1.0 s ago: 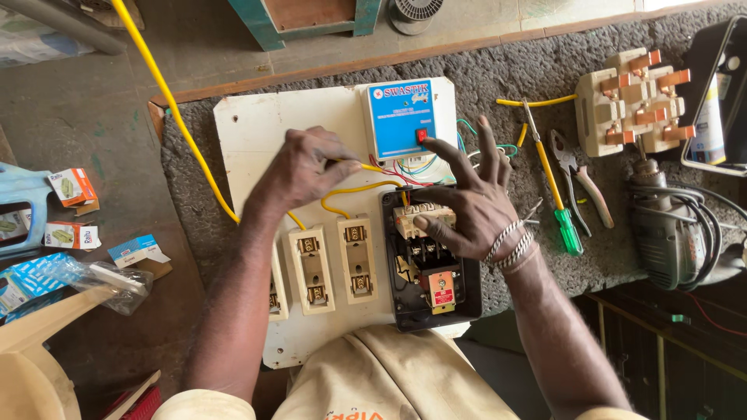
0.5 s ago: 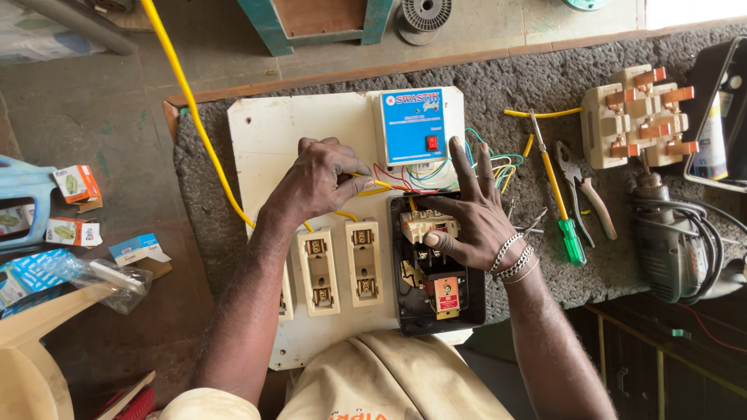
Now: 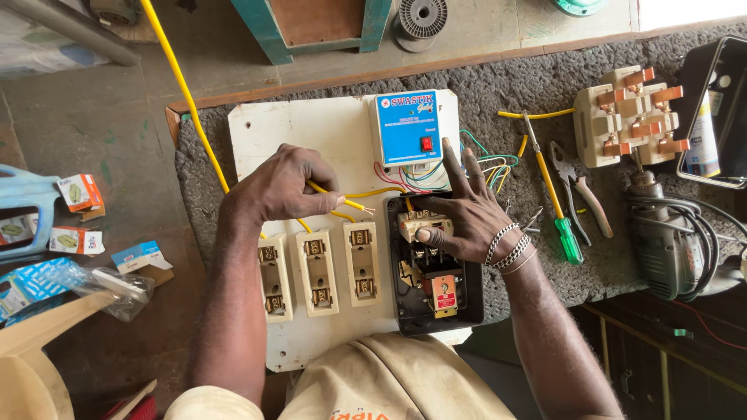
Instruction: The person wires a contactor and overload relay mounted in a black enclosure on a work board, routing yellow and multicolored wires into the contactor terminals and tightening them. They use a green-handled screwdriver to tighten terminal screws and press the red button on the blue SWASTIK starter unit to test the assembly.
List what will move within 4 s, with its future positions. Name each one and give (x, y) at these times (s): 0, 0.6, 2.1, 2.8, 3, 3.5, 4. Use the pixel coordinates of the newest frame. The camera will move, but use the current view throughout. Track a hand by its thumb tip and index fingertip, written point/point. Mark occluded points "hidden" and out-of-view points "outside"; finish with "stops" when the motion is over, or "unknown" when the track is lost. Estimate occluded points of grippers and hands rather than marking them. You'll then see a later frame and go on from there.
short yellow wire with stripped end: (320, 189) (309, 177) (306, 175) (304, 176) (303, 175) (305, 174) (303, 165)
left hand: (340, 204)/(336, 195) (390, 183)/(383, 185) (390, 183)/(384, 185) (391, 185)/(385, 182) (390, 182)/(381, 178) (389, 183)/(383, 180) (368, 175)/(380, 174)
right hand: (417, 238)/(414, 201) (418, 230)/(416, 200) (438, 212)/(421, 200) (435, 212)/(424, 198) (437, 215)/(422, 198) (436, 216)/(423, 199) (445, 200)/(447, 185)

